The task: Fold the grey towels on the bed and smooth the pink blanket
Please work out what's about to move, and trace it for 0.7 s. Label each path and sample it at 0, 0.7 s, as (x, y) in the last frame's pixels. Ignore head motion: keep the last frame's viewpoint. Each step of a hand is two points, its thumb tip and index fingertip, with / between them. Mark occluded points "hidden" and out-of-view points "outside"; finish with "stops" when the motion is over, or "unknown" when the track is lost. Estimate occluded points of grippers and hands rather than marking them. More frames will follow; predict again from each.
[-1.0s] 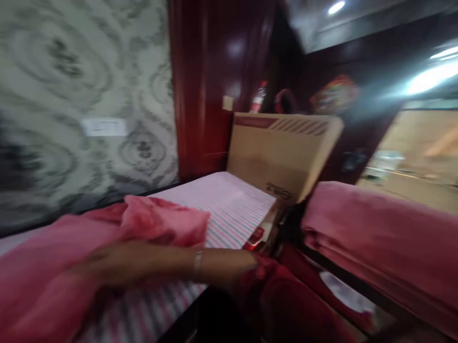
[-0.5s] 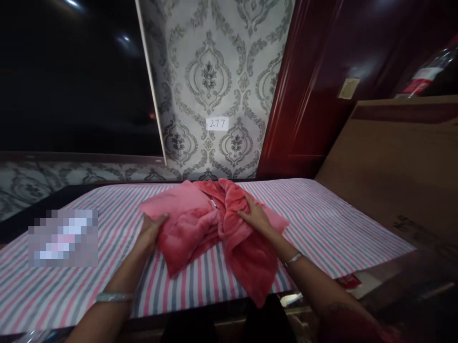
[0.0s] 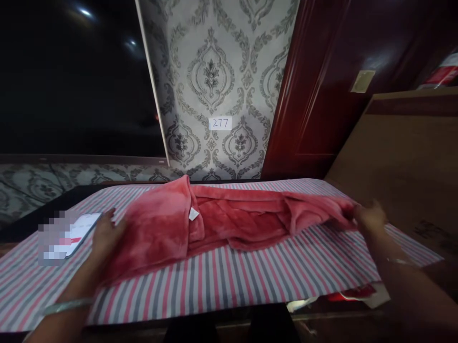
left hand: (128, 217)/(116, 209) (142, 218)/(143, 212)
right hand: (351, 195)/(353, 191) (286, 210)/(280, 207)

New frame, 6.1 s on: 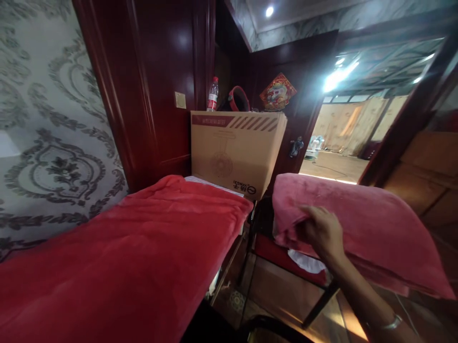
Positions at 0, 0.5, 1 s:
pink fleece blanket: (358, 227) (242, 150) (108, 272)
right hand: (309, 216)/(297, 208) (149, 163)/(135, 167) (172, 218)/(167, 216)

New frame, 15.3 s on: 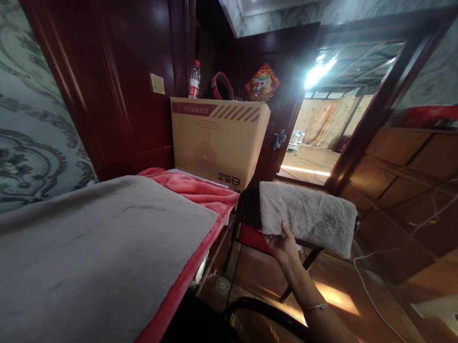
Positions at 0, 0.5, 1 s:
grey towel: (308, 215) (221, 235) (100, 263)

